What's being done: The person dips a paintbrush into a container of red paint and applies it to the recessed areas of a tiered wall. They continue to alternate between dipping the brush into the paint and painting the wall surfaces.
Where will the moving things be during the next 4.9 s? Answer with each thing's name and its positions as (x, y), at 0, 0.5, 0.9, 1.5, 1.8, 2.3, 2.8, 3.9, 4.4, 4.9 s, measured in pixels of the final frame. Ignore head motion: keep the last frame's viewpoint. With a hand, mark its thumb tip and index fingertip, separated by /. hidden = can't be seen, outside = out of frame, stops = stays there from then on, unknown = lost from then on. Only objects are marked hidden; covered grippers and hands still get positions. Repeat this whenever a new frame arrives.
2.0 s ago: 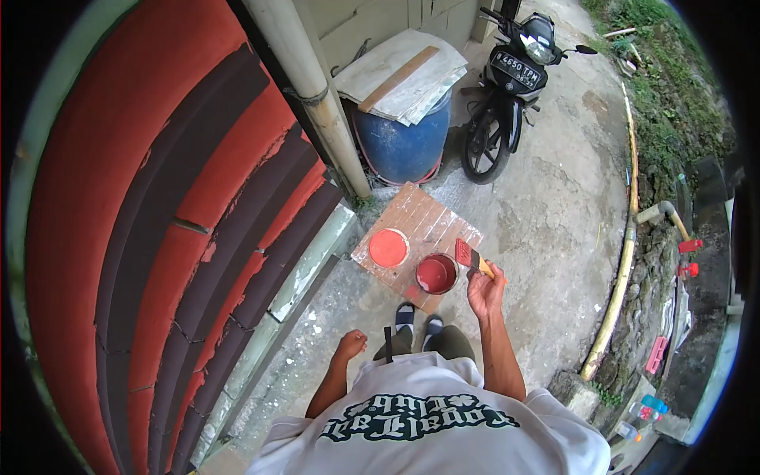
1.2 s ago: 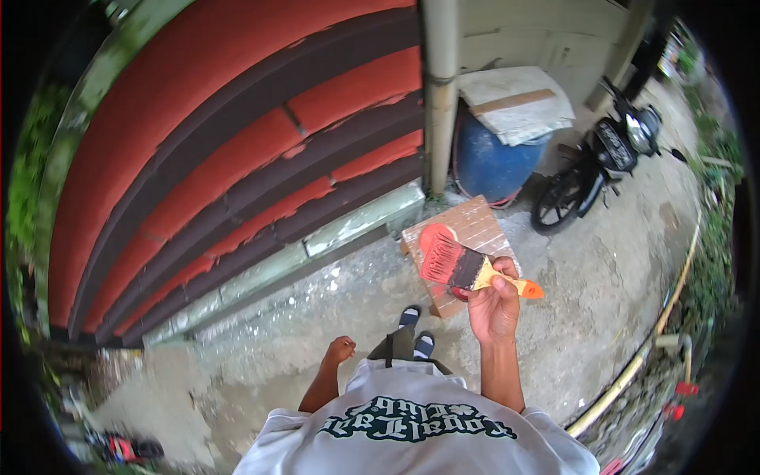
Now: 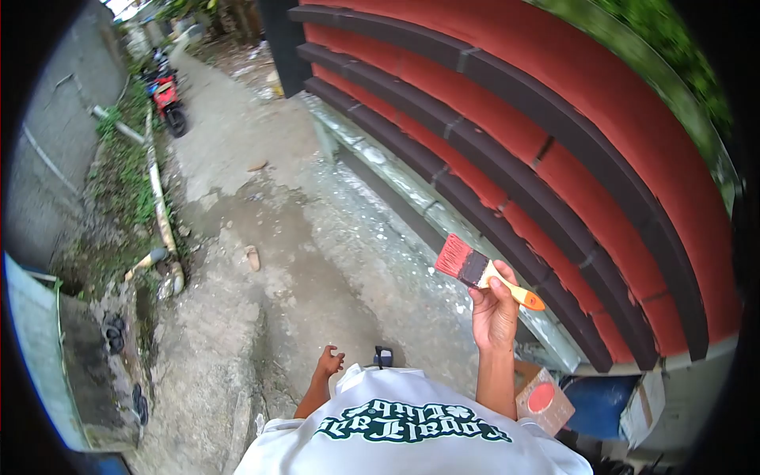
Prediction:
paintbrush with yellow and orange handle: (487, 273) (363, 202) (322, 140) (276, 101) (255, 92) (255, 82) (280, 74) (293, 108) (321, 86) (333, 85)
left hand: (344, 354)/(336, 350) (311, 352)/(310, 351) (300, 323)/(303, 326) (267, 271)/(270, 272) (242, 237)/(242, 237) (235, 178)/(237, 180) (258, 115)/(258, 119) (305, 82)/(308, 81) (322, 80)/(320, 83) (323, 82)/(320, 84)
right hand: (494, 279)/(496, 260) (367, 204)/(369, 192) (325, 140)/(325, 133) (277, 100)/(279, 97) (256, 91)/(259, 88) (256, 79)/(258, 79) (281, 72)/(284, 71) (291, 106)/(299, 109) (319, 84)/(325, 82) (333, 83)/(336, 81)

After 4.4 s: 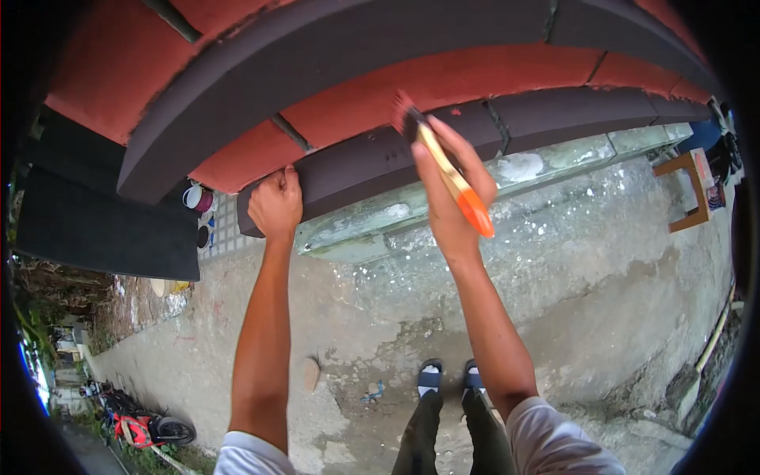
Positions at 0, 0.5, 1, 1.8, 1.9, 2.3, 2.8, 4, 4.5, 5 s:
paintbrush with yellow and orange handle: (436, 152) (442, 113) (481, 101) (322, 149) (304, 160) (320, 157) (325, 147) (446, 125) (383, 129) (396, 149)
right hand: (420, 152)/(434, 124) (424, 107)/(435, 93) (456, 86)/(467, 74) (320, 129)/(322, 119) (297, 148)/(297, 131) (319, 141)/(322, 134) (325, 144)/(323, 129) (433, 117)/(435, 111) (383, 117)/(383, 108) (386, 140)/(390, 137)

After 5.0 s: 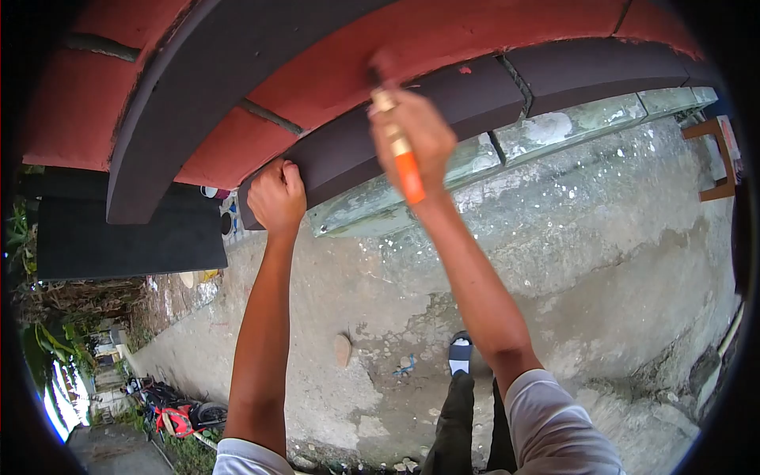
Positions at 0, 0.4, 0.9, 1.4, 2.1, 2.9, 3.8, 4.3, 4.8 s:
paintbrush with yellow and orange handle: (392, 123) (474, 109) (391, 142) (306, 184) (325, 180) (522, 92) (595, 56) (501, 60) (387, 140)
right hand: (379, 113)/(383, 110) (456, 90)/(457, 88) (376, 128)/(378, 123) (306, 169)/(304, 165) (311, 168)/(312, 163) (495, 73)/(496, 69) (581, 38)/(584, 40) (493, 56)/(492, 52) (381, 144)/(382, 136)

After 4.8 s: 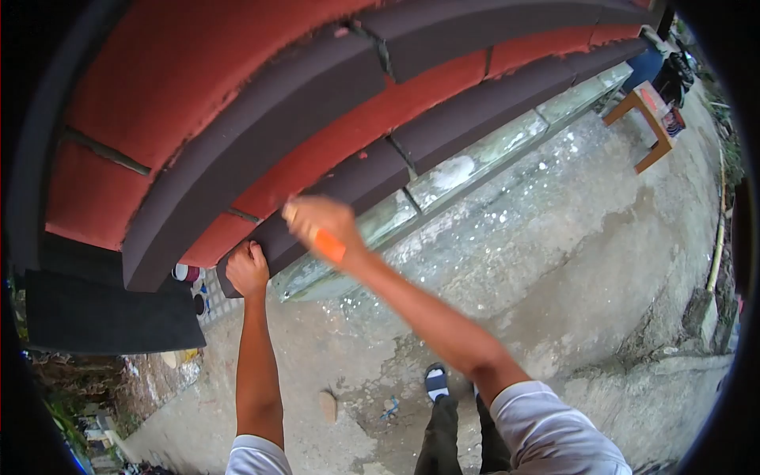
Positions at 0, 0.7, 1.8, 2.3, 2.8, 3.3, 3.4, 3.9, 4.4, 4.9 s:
paintbrush with yellow and orange handle: (306, 224) (593, 442) hidden hidden hidden hidden hidden hidden hidden hidden
left hand: (254, 243)/(252, 251) (377, 443)/(370, 438) (457, 401)/(455, 399) (502, 366)/(497, 367) (535, 348)/(526, 350) (599, 255)/(595, 260) (612, 235)/(609, 237) (634, 218)/(634, 223) (658, 192)/(656, 196) (662, 175)/(660, 178)
right hand: (304, 227)/(303, 223) (585, 445)/(597, 440) unknown

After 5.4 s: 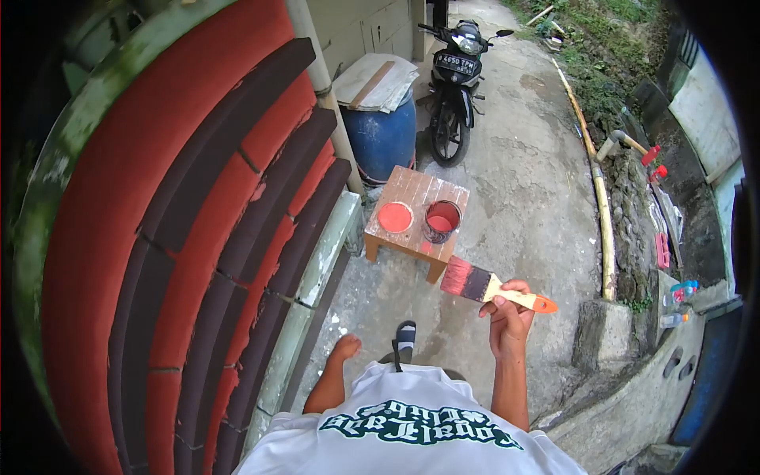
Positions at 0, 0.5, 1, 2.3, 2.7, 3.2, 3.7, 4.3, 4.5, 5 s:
paintbrush with yellow and orange handle: (496, 289) (493, 202) (470, 200) (438, 214) (453, 214) (454, 218) (462, 217) (466, 216) (470, 217) (468, 203)
left hand: (360, 343)/(358, 345) (367, 301)/(365, 300) (394, 288)/(392, 288) (395, 317)/(393, 318) (392, 307)/(388, 309) (386, 306)/(381, 308) (385, 291)/(381, 292) (380, 288)/(376, 289) (378, 291)/(374, 292) (399, 314)/(397, 317)
right hand: (498, 297)/(505, 287) (503, 204)/(498, 198) (474, 201)/(472, 199) (438, 215)/(436, 212) (455, 211)/(455, 211) (461, 211)/(458, 215) (483, 210)/(468, 217) (470, 211)/(469, 213) (472, 210)/(470, 213) (470, 195)/(466, 200)

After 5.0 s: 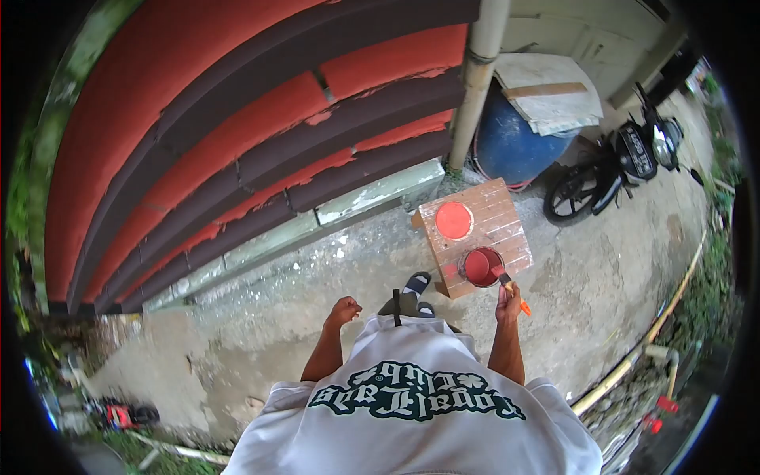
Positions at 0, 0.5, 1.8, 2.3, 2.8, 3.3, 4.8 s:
paintbrush with yellow and orange handle: (508, 286) (493, 254) (170, 385) (141, 375) (128, 372) (116, 377) (107, 361)
left hand: (361, 308)/(357, 308) (345, 371)/(345, 370) (311, 431)/(310, 430) (282, 429)/(284, 426) (252, 425)/(254, 423) (221, 427)/(223, 428) (156, 398)/(157, 400)
right hand: (517, 284)/(512, 281) (497, 252)/(491, 244) (168, 387)/(164, 375) (141, 377)/(138, 369) (127, 372)/(125, 367) (115, 378)/(113, 371) (106, 362)/(106, 358)

